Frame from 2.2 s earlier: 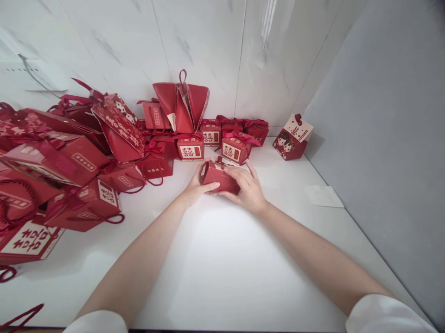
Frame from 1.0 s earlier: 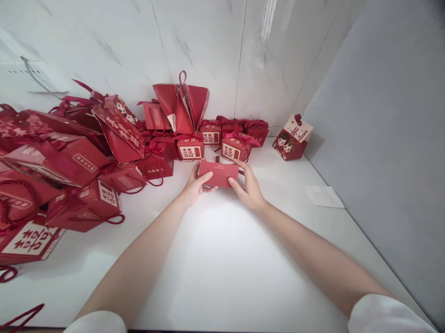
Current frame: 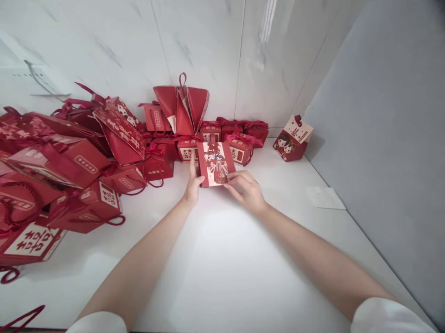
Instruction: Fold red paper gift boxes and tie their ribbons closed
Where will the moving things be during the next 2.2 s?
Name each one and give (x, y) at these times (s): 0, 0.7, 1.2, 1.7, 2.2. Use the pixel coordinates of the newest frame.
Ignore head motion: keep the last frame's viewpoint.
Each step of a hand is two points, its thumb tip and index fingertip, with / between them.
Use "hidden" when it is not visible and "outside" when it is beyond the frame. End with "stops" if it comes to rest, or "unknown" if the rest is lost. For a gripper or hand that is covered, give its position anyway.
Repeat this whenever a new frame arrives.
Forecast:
red gift box with ornate wedding illustration: (216, 164) (215, 180) (216, 185) (216, 185) (194, 186)
left hand: (206, 175)/(197, 153) (215, 196)/(209, 179) (217, 202)/(209, 179) (216, 202)/(210, 177) (180, 172)/(183, 166)
right hand: (227, 187)/(227, 186) (225, 183)/(231, 157) (227, 163)/(222, 164) (233, 165)/(229, 165) (217, 205)/(209, 188)

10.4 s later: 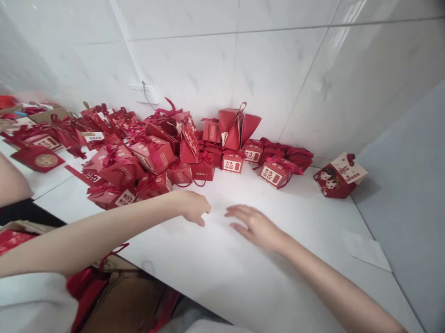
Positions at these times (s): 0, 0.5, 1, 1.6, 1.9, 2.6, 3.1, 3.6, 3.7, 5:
red and cream gift box with cartoon couple: (339, 177) (329, 172) (344, 177) (253, 185) (256, 183) (252, 182) (253, 181) stops
left hand: (205, 225)/(211, 214) (246, 175)/(243, 175) (226, 168)/(226, 167) (235, 192)/(234, 185) (242, 182)/(226, 178) (245, 180)/(240, 184) (243, 179)/(237, 184) (246, 176)/(241, 179) (245, 175)/(239, 179) (245, 180)/(245, 178)
right hand: (235, 224)/(226, 217) (329, 156)/(336, 150) (370, 166)/(368, 170) (271, 176)/(266, 179) (247, 183)/(242, 170) (255, 175)/(245, 169) (257, 172)/(244, 164) (255, 182)/(253, 178) (254, 178)/(254, 178) (256, 176)/(242, 164)

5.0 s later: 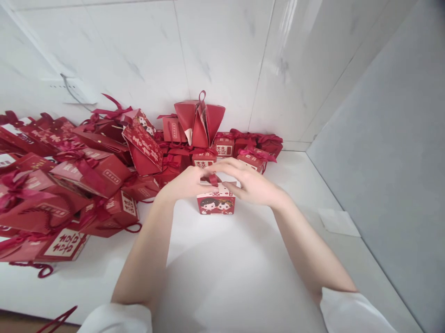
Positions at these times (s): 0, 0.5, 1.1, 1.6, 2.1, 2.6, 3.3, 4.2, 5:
red and cream gift box with cartoon couple: (216, 198) (219, 198) (219, 189) (219, 177) (220, 186) (222, 184) (219, 181) (218, 184) (223, 185)
left hand: (218, 188)/(218, 184) (219, 186)/(203, 186) (216, 178)/(217, 173) (203, 171)/(212, 171) (203, 186)/(203, 180) (208, 191)/(209, 193) (202, 182)/(209, 182) (204, 186)/(214, 188) (211, 198)/(209, 191)
right hand: (227, 183)/(208, 173) (226, 174)/(216, 173) (230, 172)/(225, 155) (229, 176)/(226, 173) (232, 196)/(236, 180) (238, 190)/(234, 195) (236, 187)/(232, 191) (221, 206)/(226, 183) (235, 202)/(242, 184)

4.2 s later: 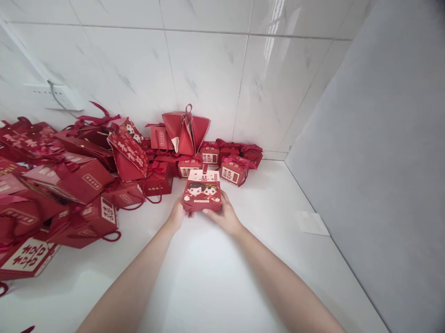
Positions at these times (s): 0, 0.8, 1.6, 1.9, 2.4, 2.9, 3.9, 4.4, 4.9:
red and cream gift box with cartoon couple: (202, 191) (208, 191) (213, 185) (211, 189) (201, 194) (205, 191) (211, 187) (205, 188) (209, 191)
left hand: (189, 192)/(199, 195) (195, 204)/(194, 197) (209, 215)/(206, 198) (181, 192)/(207, 199) (197, 197)/(205, 193) (193, 203)/(197, 183) (203, 201)/(199, 188) (191, 192)/(194, 188) (194, 192)/(202, 189)
right hand: (204, 211)/(210, 189) (218, 207)/(225, 190) (222, 204)/(229, 187) (222, 207)/(222, 188) (207, 214)/(213, 189) (204, 214)/(209, 189) (213, 199)/(229, 182) (219, 195)/(225, 185) (227, 191)/(221, 189)

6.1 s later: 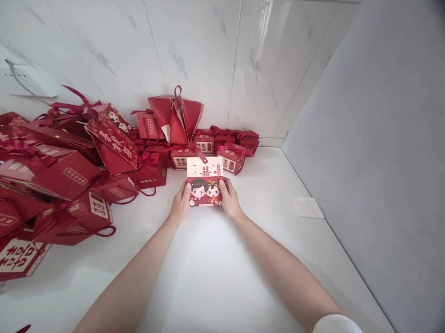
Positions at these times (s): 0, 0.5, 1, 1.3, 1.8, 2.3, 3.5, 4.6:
red and cream gift box with cartoon couple: (205, 181) (208, 177) (205, 178) (207, 182) (207, 179) (207, 180) (203, 186) (196, 178)
left hand: (190, 183)/(196, 180) (213, 204)/(198, 175) (191, 187)/(199, 180) (193, 186)/(186, 179) (194, 192)/(189, 174) (198, 192)/(190, 174) (195, 197)/(195, 177) (188, 188)/(187, 179)
right hand: (221, 180)/(216, 180) (228, 183)/(220, 171) (208, 196)/(218, 171) (218, 184)/(222, 180) (225, 182)/(223, 193) (225, 182)/(222, 191) (212, 196)/(208, 178) (203, 202)/(204, 185)

